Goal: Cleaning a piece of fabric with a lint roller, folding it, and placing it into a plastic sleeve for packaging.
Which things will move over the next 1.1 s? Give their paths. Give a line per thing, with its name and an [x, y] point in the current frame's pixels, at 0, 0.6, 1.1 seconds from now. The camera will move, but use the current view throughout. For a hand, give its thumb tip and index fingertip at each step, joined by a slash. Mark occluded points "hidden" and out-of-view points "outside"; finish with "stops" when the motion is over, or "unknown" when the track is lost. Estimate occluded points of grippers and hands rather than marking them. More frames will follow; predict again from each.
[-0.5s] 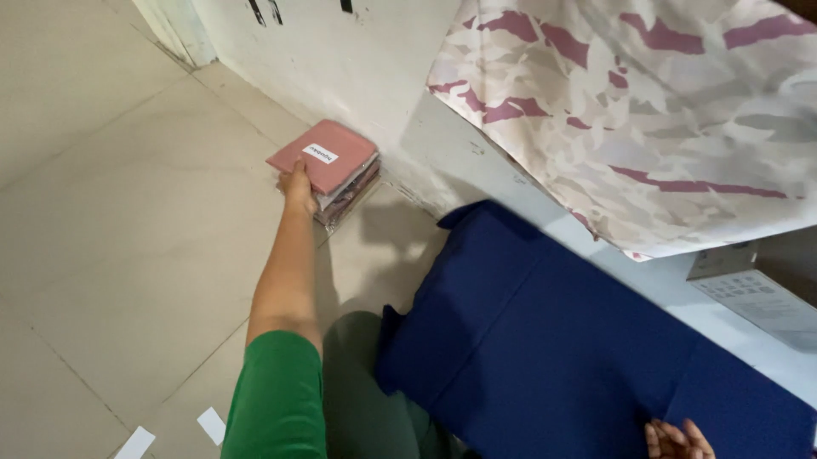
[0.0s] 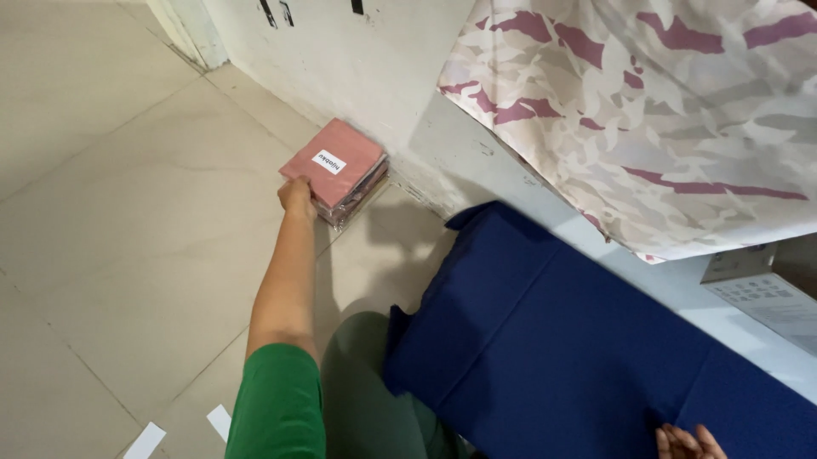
left hand: [308, 183]/[304, 177] [302, 183]/[302, 181] [377, 206]/[375, 202]
right hand: [709, 448]/[701, 430] [706, 455]/[699, 426] [681, 440]/[686, 417]

